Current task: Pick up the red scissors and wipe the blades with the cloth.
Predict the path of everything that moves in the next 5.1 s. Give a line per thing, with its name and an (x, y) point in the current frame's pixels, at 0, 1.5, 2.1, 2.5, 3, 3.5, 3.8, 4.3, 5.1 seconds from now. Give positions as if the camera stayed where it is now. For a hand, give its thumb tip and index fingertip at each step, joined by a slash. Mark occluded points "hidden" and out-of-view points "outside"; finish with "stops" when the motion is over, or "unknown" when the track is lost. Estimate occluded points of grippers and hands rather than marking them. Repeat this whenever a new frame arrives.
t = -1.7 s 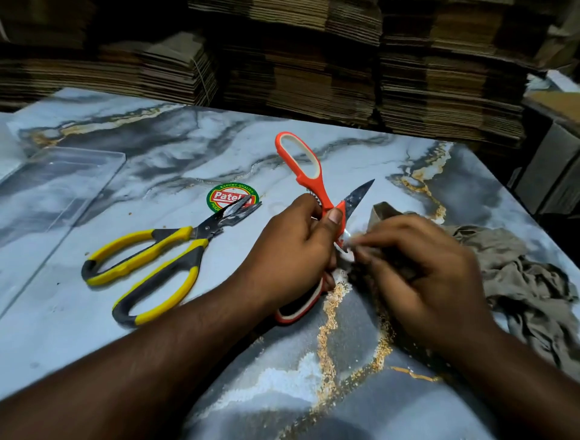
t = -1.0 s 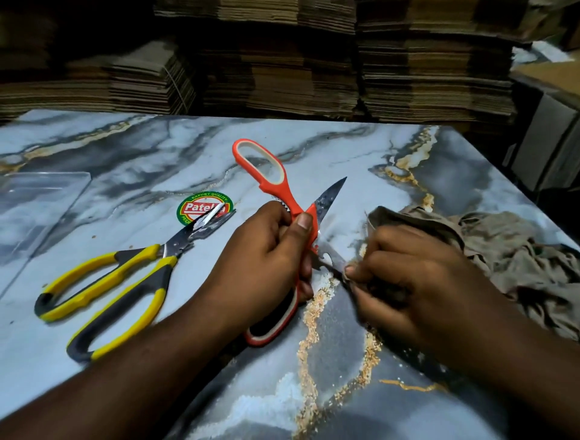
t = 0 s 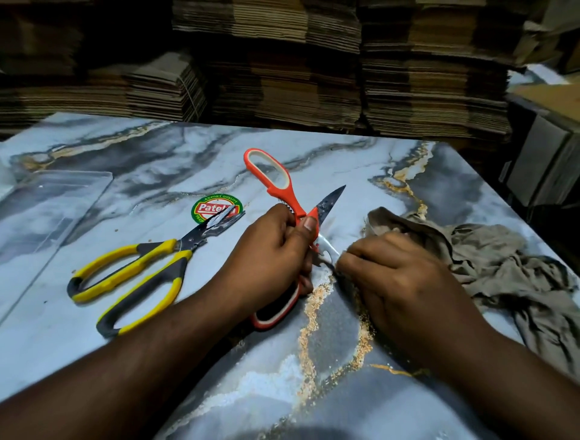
red scissors: (310, 223) (314, 228) (320, 230) (312, 233) (314, 233) (314, 233) (316, 232) (317, 232) (320, 236)
grey-brown cloth: (489, 263) (492, 266) (520, 267) (470, 255) (476, 261) (479, 262) (492, 254) (490, 255) (500, 250)
left hand: (311, 218)/(300, 238) (316, 220)/(304, 240) (327, 223)/(321, 236) (323, 222)/(315, 239) (320, 224)/(310, 242) (324, 224)/(311, 241) (325, 223)/(309, 242) (326, 226)/(315, 237) (330, 232)/(311, 248)
right hand: (358, 273)/(345, 267) (370, 278)/(358, 273) (361, 217)/(357, 208) (336, 227)/(327, 223) (338, 225)/(328, 222) (346, 211)/(334, 208) (367, 187)/(361, 181) (357, 205)/(353, 187) (397, 168)/(397, 168)

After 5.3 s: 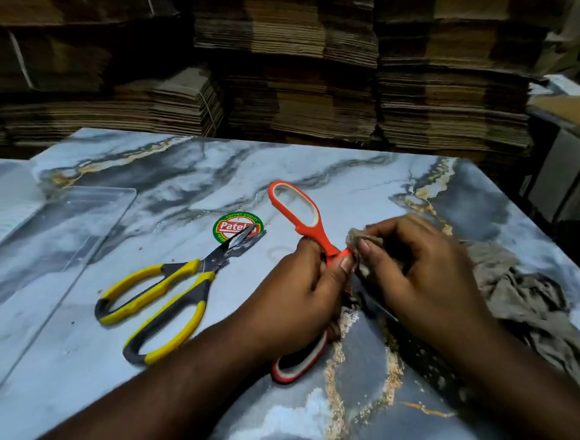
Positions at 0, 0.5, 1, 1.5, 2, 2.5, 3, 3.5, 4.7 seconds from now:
grey-brown cloth: (503, 286) (509, 293) (512, 296) (528, 299) (517, 293) (519, 298) (513, 294) (516, 297) (511, 299)
left hand: (354, 258)/(336, 268) (349, 258)/(330, 275) (352, 257)/(330, 278) (354, 259)/(339, 271) (352, 260)/(332, 274) (350, 256)/(327, 276) (351, 260)/(333, 274) (351, 258)/(328, 277) (351, 259)/(329, 278)
right hand: (366, 239)/(367, 240) (369, 233)/(378, 243) (367, 233)/(375, 243) (380, 231)/(380, 231) (371, 250)/(367, 247) (359, 253)/(358, 255) (360, 266)/(358, 271) (369, 251)/(367, 256) (364, 265)/(352, 261)

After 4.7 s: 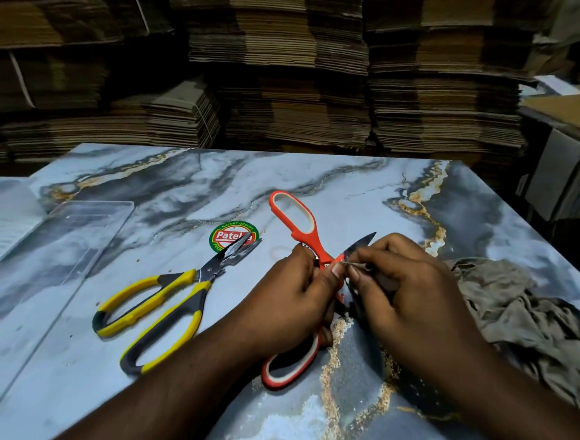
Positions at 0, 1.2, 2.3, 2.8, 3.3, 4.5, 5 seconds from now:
grey-brown cloth: (498, 299) (504, 306) (525, 302) (538, 288) (522, 294) (505, 292) (503, 296)
left hand: (342, 264)/(323, 284) (345, 261)/(322, 278) (340, 261)/(324, 275) (341, 262)/(326, 278) (339, 264)/(340, 276) (339, 263)/(328, 274) (337, 264)/(326, 278)
right hand: (356, 270)/(344, 266) (356, 259)/(345, 253) (388, 216)/(388, 214) (405, 219)/(407, 220) (368, 237)/(376, 246) (356, 263)/(352, 257) (360, 269)/(352, 258)

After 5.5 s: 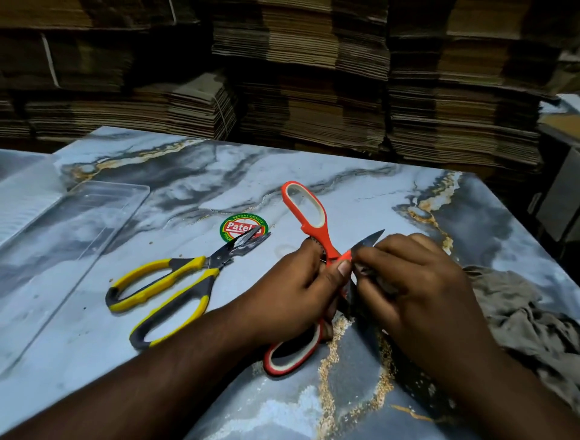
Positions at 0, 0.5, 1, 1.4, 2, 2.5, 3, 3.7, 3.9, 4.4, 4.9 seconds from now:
grey-brown cloth: (512, 308) (519, 313) (517, 316) (525, 314) (528, 311) (521, 309) (512, 309) (510, 310) (515, 306) (525, 308) (543, 316)
right hand: (362, 273)/(356, 260) (372, 269)/(364, 257) (373, 264)/(365, 254) (381, 255)/(374, 246) (392, 248)/(384, 237) (377, 256)/(371, 249) (372, 257)/(365, 249) (362, 256)/(358, 257) (384, 237)/(387, 244) (401, 223)/(405, 231) (406, 227)/(410, 237)

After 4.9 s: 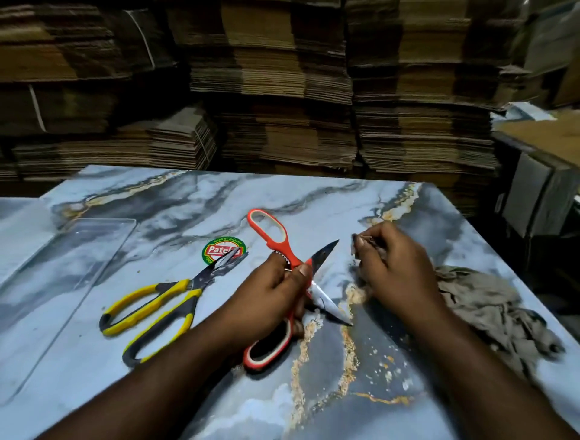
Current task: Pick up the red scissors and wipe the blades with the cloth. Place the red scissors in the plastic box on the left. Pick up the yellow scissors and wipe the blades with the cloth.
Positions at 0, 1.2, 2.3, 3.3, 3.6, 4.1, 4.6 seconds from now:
red scissors: (302, 269) (289, 224) (211, 217) (8, 255) outside outside outside
yellow and black scissors: (181, 294) (181, 294) (181, 294) (181, 294) (181, 294) (188, 294) (221, 294)
left hand: (306, 265)/(295, 284) (289, 210)/(302, 220) (202, 229)/(197, 232) outside outside (136, 283)/(141, 258) (212, 342)/(193, 319)
right hand: (361, 237)/(366, 246) (310, 261)/(313, 261) (193, 289)/(192, 262) (258, 289)/(247, 284) (235, 304)/(225, 303) (167, 318)/(201, 319) (246, 309)/(254, 321)

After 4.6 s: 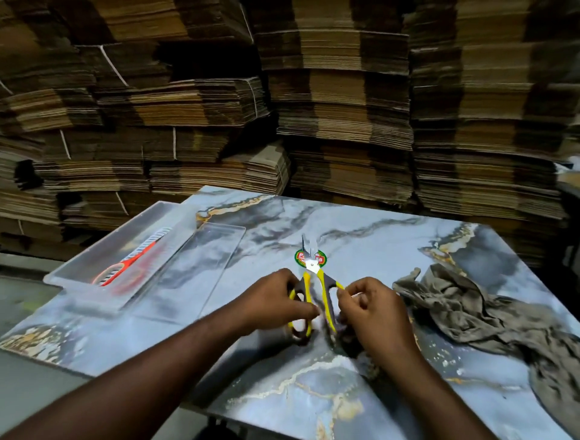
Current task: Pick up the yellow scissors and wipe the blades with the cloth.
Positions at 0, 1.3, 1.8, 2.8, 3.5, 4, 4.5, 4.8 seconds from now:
yellow and black scissors: (314, 286) (333, 240) (341, 234) (342, 254) (343, 255) (342, 259) (345, 264) (345, 265)
grey-brown cloth: (489, 319) (425, 269) (382, 261) (356, 274) (368, 280) (362, 273) (374, 278) (377, 283)
left hand: (317, 311)/(300, 297) (346, 246)/(333, 230) (352, 248)/(337, 216) (349, 257)/(350, 233) (346, 261)/(349, 245) (343, 255)/(344, 260) (347, 260)/(344, 265) (347, 261)/(344, 265)
right hand: (339, 294)/(345, 302) (425, 259)/(438, 262) (394, 263)/(384, 260) (362, 274)/(358, 270) (371, 279)/(367, 277) (360, 282)/(357, 277) (366, 282)/(368, 287) (367, 281)/(369, 286)

